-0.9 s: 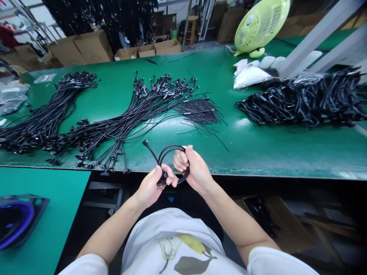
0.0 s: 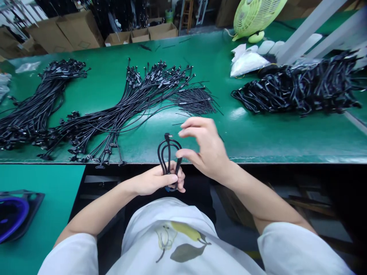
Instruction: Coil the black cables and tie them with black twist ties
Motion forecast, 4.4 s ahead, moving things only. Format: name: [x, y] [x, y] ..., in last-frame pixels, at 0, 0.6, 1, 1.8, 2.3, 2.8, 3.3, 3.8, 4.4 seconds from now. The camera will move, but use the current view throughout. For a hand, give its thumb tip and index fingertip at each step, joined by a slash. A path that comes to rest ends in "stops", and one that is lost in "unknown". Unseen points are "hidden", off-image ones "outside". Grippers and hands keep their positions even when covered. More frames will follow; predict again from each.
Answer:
black cable: [170, 162] [174, 175] [176, 176] [189, 154] [171, 137] [171, 140] [163, 156] [174, 151] [156, 147]
black twist tie: hidden hidden hidden hidden [230, 92] [164, 142] hidden hidden hidden
left hand: [180, 177]/[180, 180] [179, 178]/[178, 182] [177, 177]/[174, 187] [182, 157]/[180, 168] [172, 143]/[173, 150] [170, 146]/[175, 147] [163, 155]/[167, 158] [165, 161]/[166, 160] [147, 138]/[158, 146]
right hand: [177, 159]/[177, 148] [176, 177]/[182, 173] [182, 172]/[187, 176] [202, 127]/[196, 130] [232, 93]/[228, 95] [175, 149]/[174, 152] [167, 156]/[167, 154] [170, 162]/[173, 162] [161, 144]/[162, 151]

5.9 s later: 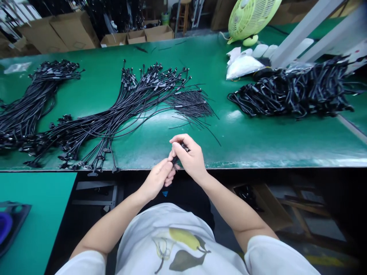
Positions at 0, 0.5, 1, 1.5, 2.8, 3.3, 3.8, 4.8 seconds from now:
black cable: [178, 156] [171, 161] [173, 163] [175, 152] [313, 75] hidden hidden hidden
black cable: hidden hidden hidden hidden hidden hidden [146, 120] [144, 103]
left hand: [170, 160]/[175, 169] [171, 153]/[174, 161] [174, 157]/[177, 162] [175, 159]/[177, 165] [137, 143]/[154, 140] unknown
right hand: [173, 143]/[170, 143] [178, 151]/[168, 146] [183, 142]/[171, 138] [178, 141]/[171, 141] [291, 77]/[316, 65] [199, 132]/[193, 131] [165, 113]/[165, 110] unknown

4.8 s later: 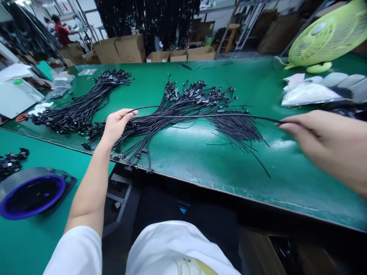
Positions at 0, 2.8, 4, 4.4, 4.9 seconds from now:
black cable: [198, 115] [224, 172] [210, 143] [206, 145] [214, 174]
left hand: [132, 113]/[136, 112] [220, 139]/[214, 149] [171, 148]/[188, 141] [167, 150]/[177, 143] [202, 165]/[211, 164]

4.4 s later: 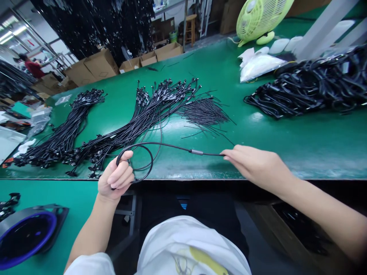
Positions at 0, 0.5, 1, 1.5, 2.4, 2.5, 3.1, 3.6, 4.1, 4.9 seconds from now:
black cable: [161, 147] [175, 170] [191, 173] [185, 186] [193, 195] [191, 190] [188, 170] [178, 153] [181, 152] [176, 178]
black twist tie: [226, 137] [226, 137] [226, 137] [226, 137] [226, 137] [226, 137] [226, 137] [229, 138] [179, 153] hidden
left hand: [119, 163]/[128, 154] [156, 167]/[168, 162] [178, 171]/[185, 190] [192, 197]/[195, 203] [191, 195]/[189, 200] [192, 191]/[191, 199] [189, 167]/[188, 179] [172, 156]/[175, 165] [179, 155]/[184, 154] [178, 179]/[176, 187]
right hand: [229, 158]/[224, 157] [204, 206]/[211, 209] [194, 164]/[193, 173] [188, 175]/[184, 184] [196, 206]/[196, 194] [197, 195]/[198, 191] [189, 173]/[192, 172] [234, 140]/[235, 142] [184, 153]/[183, 155] [179, 186]/[179, 182]

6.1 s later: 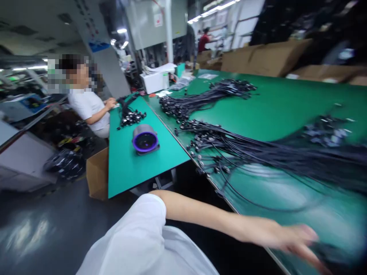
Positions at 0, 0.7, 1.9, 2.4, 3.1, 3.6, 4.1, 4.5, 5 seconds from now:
black cable: [327, 254] outside outside hidden hidden hidden hidden hidden hidden
black cable: [281, 210] [281, 210] [281, 210] [288, 210] [300, 211] [266, 179] [258, 155] [299, 256] [268, 187]
left hand: [307, 224]/[313, 260] outside outside unknown
right hand: [259, 230]/[239, 221] outside outside unknown

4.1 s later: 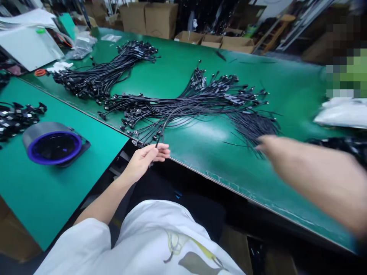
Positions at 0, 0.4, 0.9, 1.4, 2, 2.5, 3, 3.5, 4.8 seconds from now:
black cable: [175, 115] [213, 168] [190, 135] [197, 141] [209, 163] [210, 177] [205, 186] [212, 184] [216, 147]
left hand: [159, 148]/[167, 148] [200, 178]/[200, 187] [167, 127]/[178, 124] [189, 145]/[193, 145] [214, 166]/[209, 175] [222, 185]/[208, 193] [218, 184]/[205, 192] [223, 188]/[217, 192] [224, 150]/[220, 158]
right hand: [248, 166]/[242, 169] [239, 166]/[240, 166] [240, 173]/[235, 171] [233, 186]/[234, 190] [237, 157]/[227, 167] [242, 168]/[223, 165] [207, 194]/[213, 186] [223, 188]/[222, 187] [288, 146]/[279, 150]

